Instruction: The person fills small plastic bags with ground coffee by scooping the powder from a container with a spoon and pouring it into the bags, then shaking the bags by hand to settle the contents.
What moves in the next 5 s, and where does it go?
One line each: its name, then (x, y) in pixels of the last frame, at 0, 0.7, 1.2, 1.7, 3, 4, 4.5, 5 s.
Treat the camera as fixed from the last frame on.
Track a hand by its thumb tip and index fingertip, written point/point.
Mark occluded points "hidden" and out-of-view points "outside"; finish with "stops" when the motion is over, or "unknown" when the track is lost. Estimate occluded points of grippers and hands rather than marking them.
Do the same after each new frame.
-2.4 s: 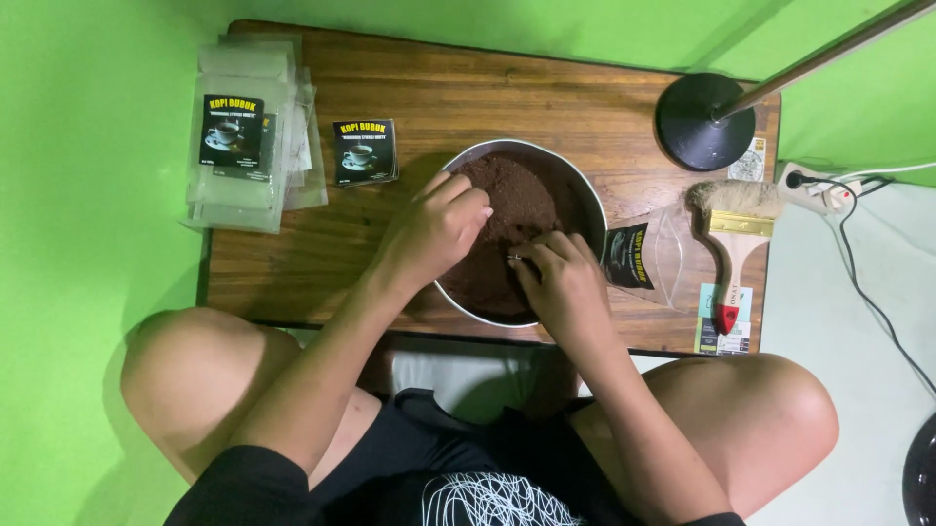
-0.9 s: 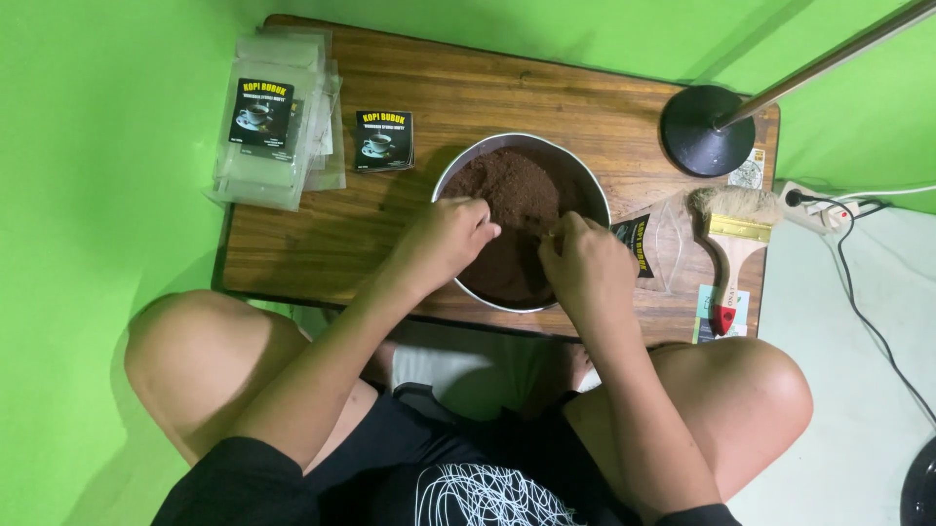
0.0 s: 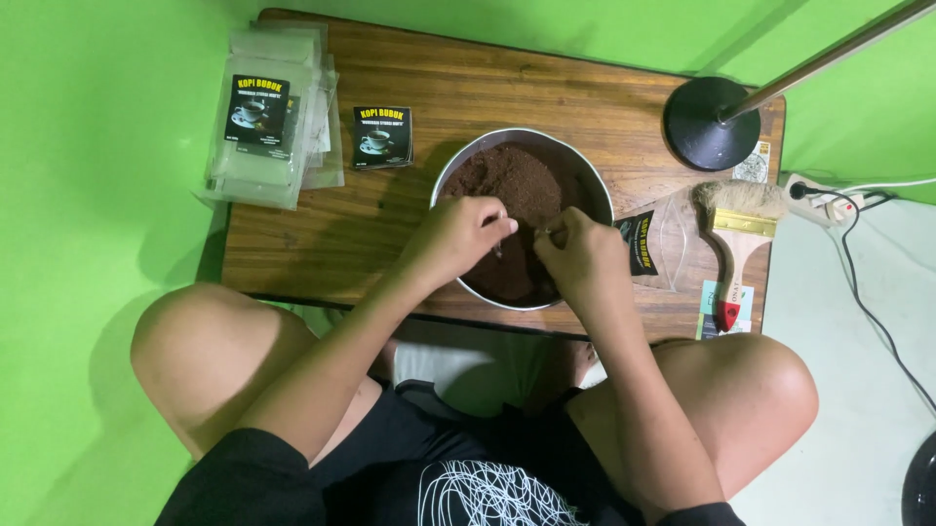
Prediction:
small white plastic spoon: (497, 247) (488, 280) (490, 248) (491, 217) stops
small metal spoon: (541, 232) (536, 262) (542, 236) (547, 211) (528, 218) (525, 214) (519, 217) (517, 219)
left hand: (513, 225)/(500, 240) (513, 261)/(497, 274) (502, 234)/(489, 246) (501, 213)/(496, 226) (493, 208)/(496, 213) (491, 199)/(499, 206) (485, 186)/(497, 196) (485, 185)/(498, 196)
right hand: (542, 245)/(554, 239) (537, 267)/(547, 264) (558, 234)/(568, 235) (550, 220)/(563, 219) (533, 225)/(544, 218) (532, 221)/(550, 219) (527, 219)/(539, 221) (528, 225)/(540, 228)

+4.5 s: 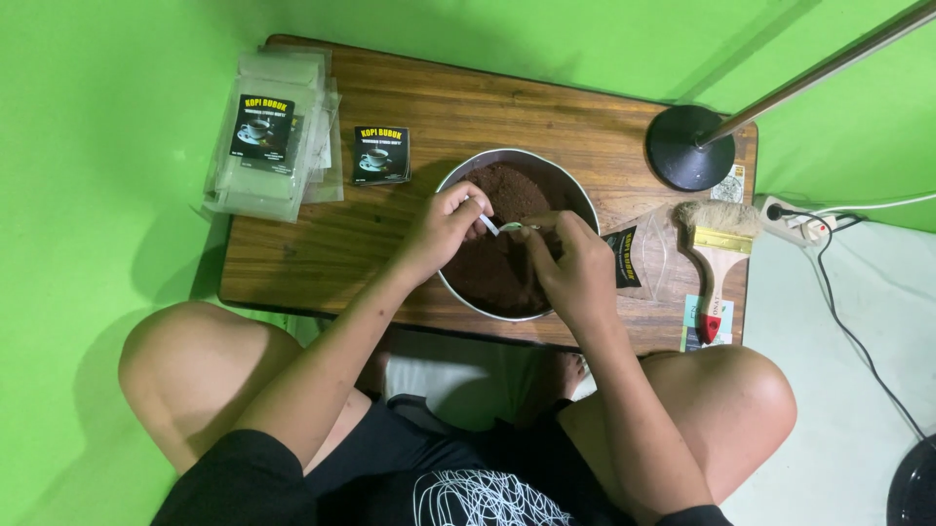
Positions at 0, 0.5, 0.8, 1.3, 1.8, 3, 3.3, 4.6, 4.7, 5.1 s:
small white plastic spoon: (490, 225) (491, 226) (488, 225) (471, 206) (487, 198) (590, 210) (600, 213) hidden hidden hidden
small metal spoon: (515, 226) (513, 227) (510, 231) (517, 241) (514, 248) hidden hidden (523, 203) (528, 192) (529, 199)
open clear coffee pouch with black label: (633, 256) (633, 256) (633, 256) (633, 256) (633, 256) (603, 248) (606, 248) (639, 250) stops
left hand: (482, 201)/(494, 211) (483, 200)/(495, 210) (483, 201)/(494, 211) (458, 178)/(473, 189) (478, 171)/(486, 181) (592, 202)/(598, 204) (593, 198)/(603, 205) (475, 196)/(473, 201) (484, 192)/(490, 193) (495, 194)/(494, 203)
right hand: (523, 230)/(534, 231) (523, 234)/(535, 236) (518, 236)/(532, 239) (525, 251)/(539, 246) (542, 248)/(543, 212) (565, 256)/(601, 214) (570, 269)/(623, 185) (526, 210)/(546, 216) (530, 198)/(547, 205) (536, 200)/(549, 205)

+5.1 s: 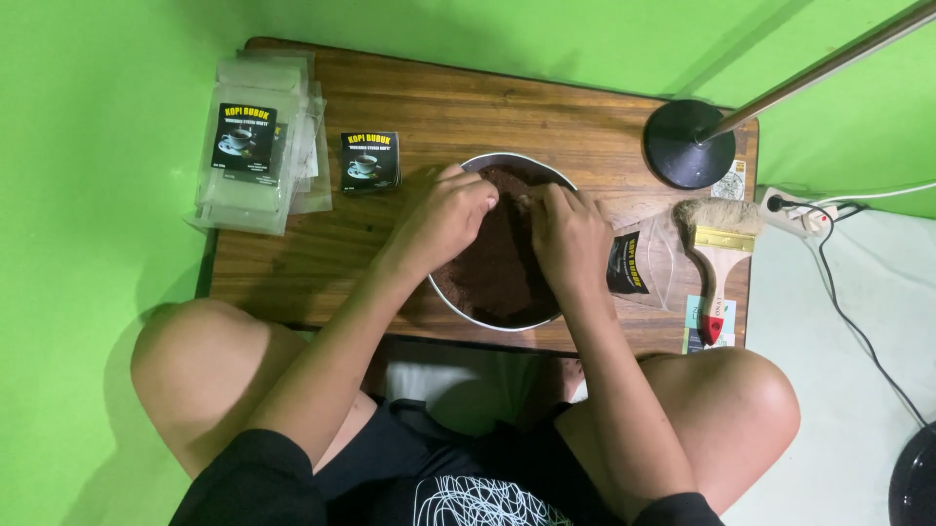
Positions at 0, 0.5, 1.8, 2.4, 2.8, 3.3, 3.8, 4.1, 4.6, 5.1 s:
small metal spoon: (525, 202) (536, 223) (528, 235) (527, 235) (518, 232) (510, 240) stops
left hand: (490, 198)/(489, 207) (482, 214)/(477, 223) (477, 217)/(465, 238) (498, 219)/(499, 230) (490, 204)/(496, 211) (480, 204)/(487, 208) (480, 208)/(487, 210) stops
right hand: (532, 202)/(546, 208) (544, 224)/(553, 223) (539, 237)/(549, 231) (527, 242)/(539, 236) (527, 238)/(538, 232) (519, 242)/(526, 236) (527, 239)/(529, 230) stops

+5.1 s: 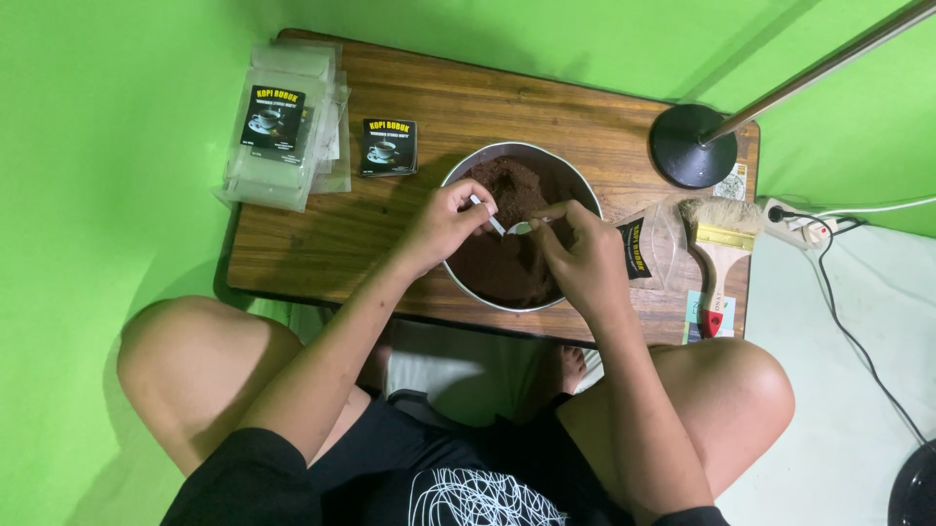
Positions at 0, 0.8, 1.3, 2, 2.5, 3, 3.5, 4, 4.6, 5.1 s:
small white plastic spoon: (494, 222) (495, 222) (493, 220) (476, 191) (529, 181) (563, 176) (586, 191) (610, 226) hidden hidden
open clear coffee pouch with black label: (646, 247) (646, 247) (646, 247) (646, 247) (646, 247) (646, 247) (612, 230) (610, 231) (632, 232) (632, 232)
left hand: (491, 209)/(495, 209) (491, 210)/(496, 209) (492, 207)/(496, 208) (471, 173)/(477, 177) (518, 162)/(523, 164) (556, 151)/(559, 155) (583, 169)/(584, 177) (607, 212)/(609, 217) (506, 189)/(496, 192) (486, 222)/(474, 224)
right hand: (537, 228)/(539, 220) (529, 232)/(534, 224) (543, 218)/(547, 213) (518, 254)/(538, 198) (734, 239)/(767, 182) (603, 280)/(639, 178) (570, 247)/(601, 206) (564, 246)/(592, 194) (650, 223)/(659, 161) (637, 214)/(654, 211)

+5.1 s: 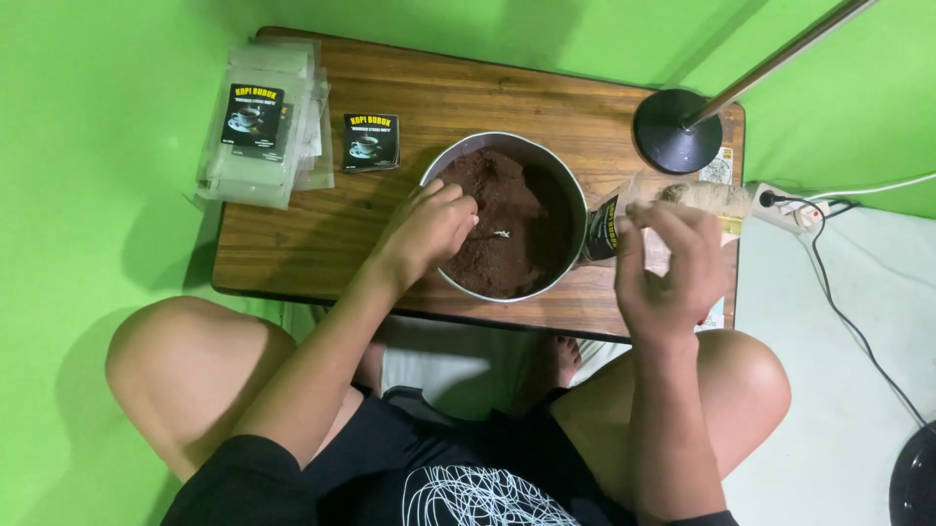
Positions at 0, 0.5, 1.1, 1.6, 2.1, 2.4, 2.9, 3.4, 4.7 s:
small white plastic spoon: hidden hidden hidden hidden hidden hidden hidden (488, 187) (472, 218)
small metal spoon: (499, 234) (504, 246) (529, 200) (528, 216) (527, 231) (520, 225) (508, 214) (514, 198) (507, 230)
left hand: (474, 220)/(462, 222) (471, 224)/(461, 235) (482, 194)/(481, 198) (467, 218)/(466, 223) (472, 226)/(467, 238) (460, 231)/(456, 244) (485, 217)/(479, 231) (484, 184)/(483, 196) (475, 219)/(482, 221)
right hand: (621, 207)/(637, 203) (507, 253)/(511, 241) (544, 191)/(541, 183) (534, 226)/(540, 230) (530, 232)/(537, 234) (526, 239)/(531, 242) (511, 225)/(523, 225) (517, 205)/(527, 206) (509, 237)/(522, 238)

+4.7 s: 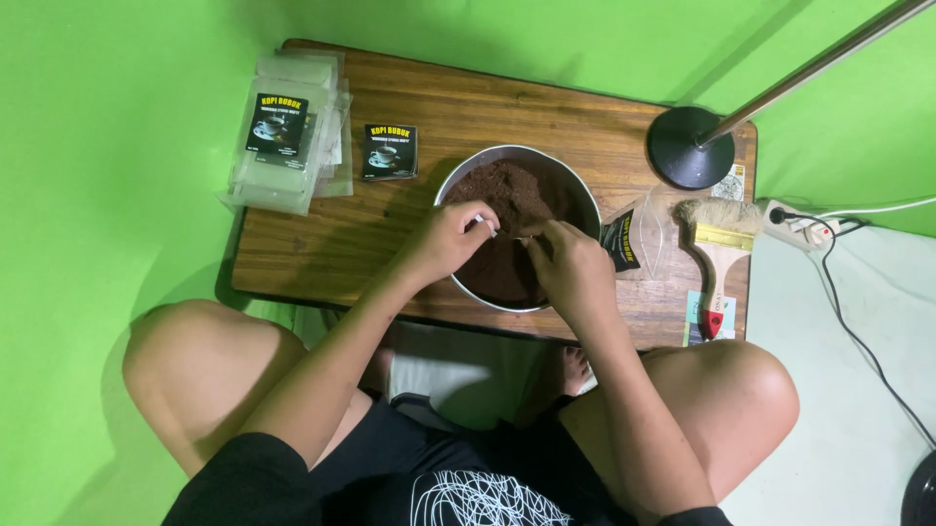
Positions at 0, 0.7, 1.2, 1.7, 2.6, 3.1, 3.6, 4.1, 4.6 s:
small white plastic spoon: (487, 226) (490, 222) (490, 217) (487, 213) (486, 213) (487, 213) (485, 211) (480, 202) (512, 195)
small metal spoon: (522, 240) (524, 231) (524, 222) (520, 218) (511, 221) (513, 221) (527, 215) (524, 244) (519, 254)
left hand: (490, 228)/(497, 230) (491, 218)/(501, 219) (487, 209)/(498, 210) (483, 201)/(493, 204) (482, 200)/(494, 202) (482, 199)/(492, 202) (480, 195)/(490, 200) (472, 186)/(483, 192) (500, 181)/(510, 185)
right hand: (524, 247)/(537, 248) (525, 235)/(537, 235) (532, 227)/(534, 220) (538, 221)/(536, 220) (529, 225)/(528, 221) (530, 225)/(531, 223) (542, 219)/(542, 213) (525, 250)/(527, 218) (650, 263)/(745, 186)

